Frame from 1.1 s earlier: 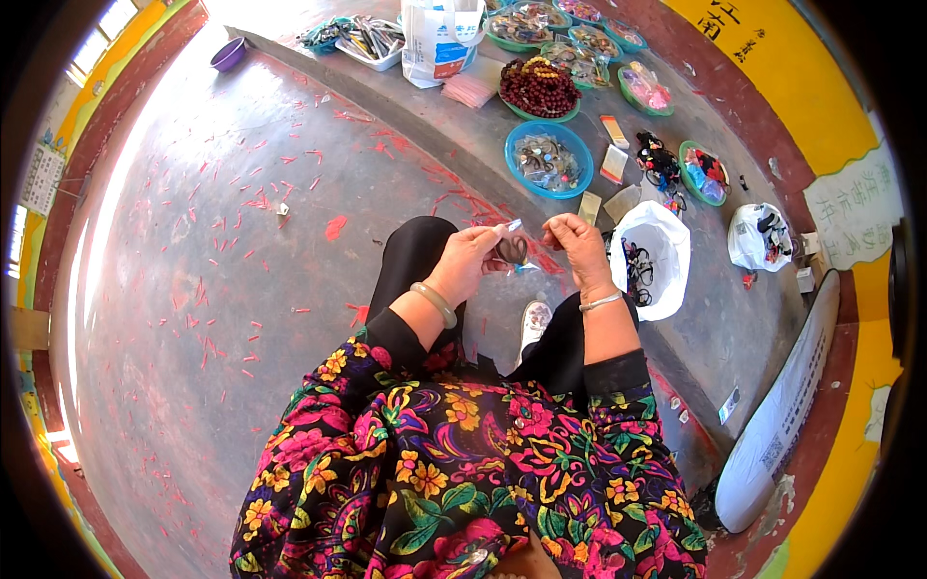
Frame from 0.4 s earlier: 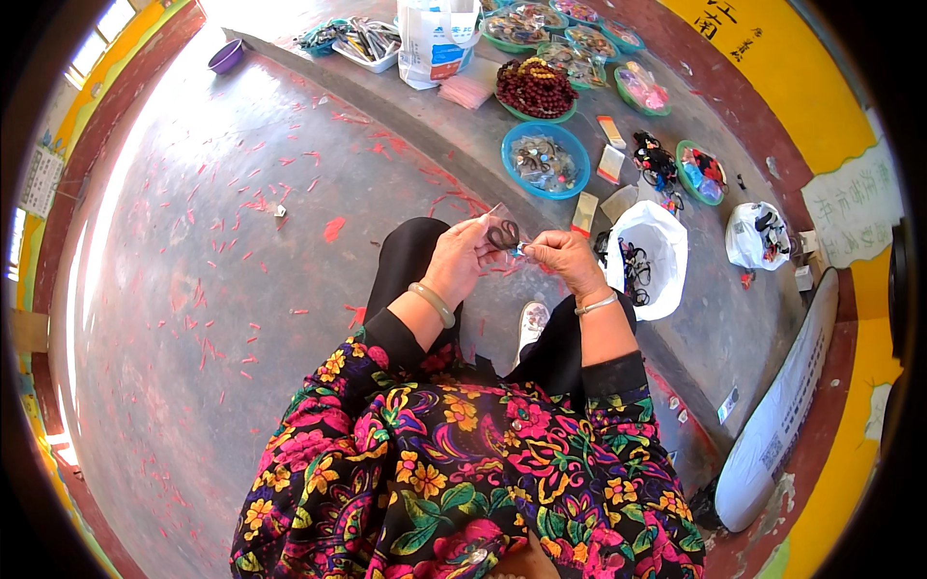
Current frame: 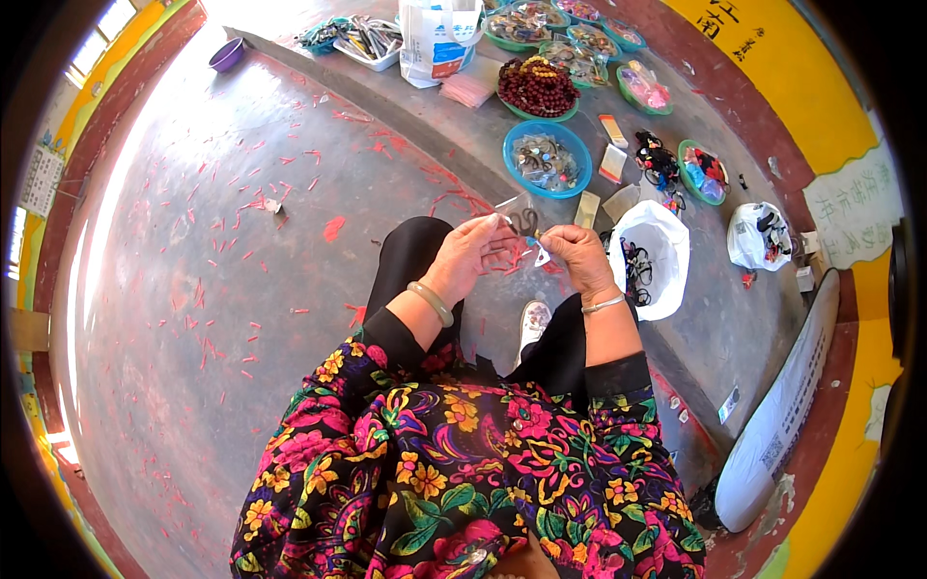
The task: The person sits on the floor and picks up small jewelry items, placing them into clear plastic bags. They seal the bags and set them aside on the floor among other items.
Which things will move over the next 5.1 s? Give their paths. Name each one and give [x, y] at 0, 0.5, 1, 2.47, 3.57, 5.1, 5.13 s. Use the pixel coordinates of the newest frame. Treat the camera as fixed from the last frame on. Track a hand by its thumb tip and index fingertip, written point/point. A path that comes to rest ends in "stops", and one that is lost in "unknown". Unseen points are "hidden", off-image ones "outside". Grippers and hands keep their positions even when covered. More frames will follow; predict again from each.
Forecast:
small clear bag with dark corded pendant: [524, 229] [578, 203] [551, 227] hidden hidden hidden hidden
stack of small clear bags with red edge: [587, 210] [587, 210] [587, 210] [587, 210] [586, 208] [520, 234] [520, 234]
left hand: [489, 216]/[507, 220] [471, 219]/[481, 232] [508, 251]/[515, 236] [508, 228]/[514, 238] [514, 243]/[513, 250] [521, 242]/[528, 224] [521, 242]/[527, 224]
right hand: [544, 240]/[543, 243] [597, 212]/[586, 214] [563, 234]/[561, 237] [591, 223]/[592, 227] [581, 222]/[583, 223] [539, 220]/[541, 225] [539, 220]/[541, 225]

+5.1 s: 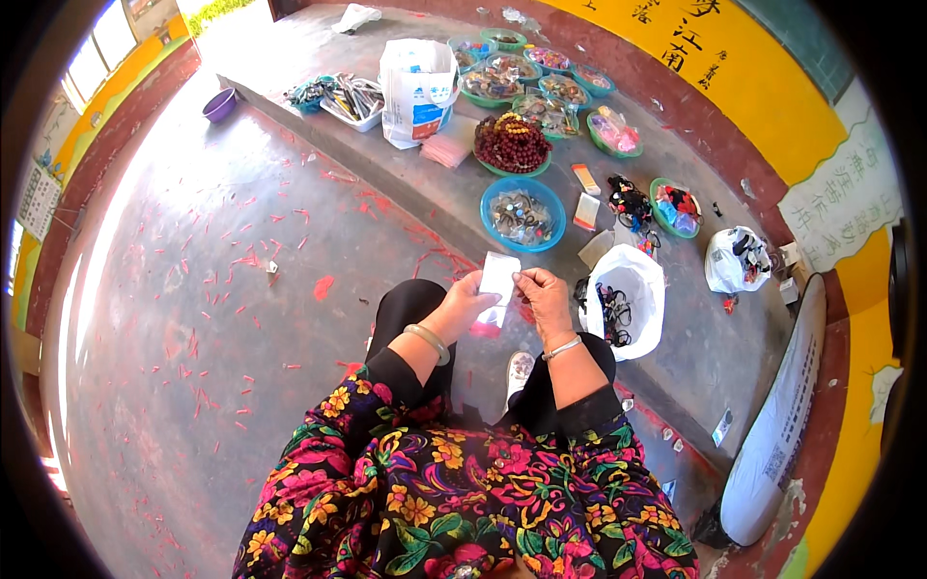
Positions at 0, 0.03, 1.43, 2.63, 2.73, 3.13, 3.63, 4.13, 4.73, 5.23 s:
stack of small clear bags with red edge: [495, 291] [495, 291] [522, 295] [570, 254] [573, 253] [563, 265] stops
single clear bag with red edge: hidden hidden [500, 337] [552, 299] [555, 297] [521, 281] [512, 302] [530, 250] [577, 290] [552, 263]
left hand: [499, 297]/[504, 280] [499, 297]/[504, 280] [517, 329]/[527, 300] [513, 329]/[517, 323] [510, 328]/[513, 322] [515, 318]/[513, 306] [506, 296]/[508, 286] [542, 257]/[539, 253] [567, 303]/[563, 294] [562, 282]/[558, 282]
right hand: [515, 276]/[516, 280] [515, 276]/[517, 280] [553, 269]/[550, 271] [568, 264]/[571, 272] [573, 260]/[571, 269] [575, 254]/[548, 256] [564, 276]/[536, 279] [482, 396]/[446, 358] [492, 382]/[464, 340] [508, 369]/[490, 325]

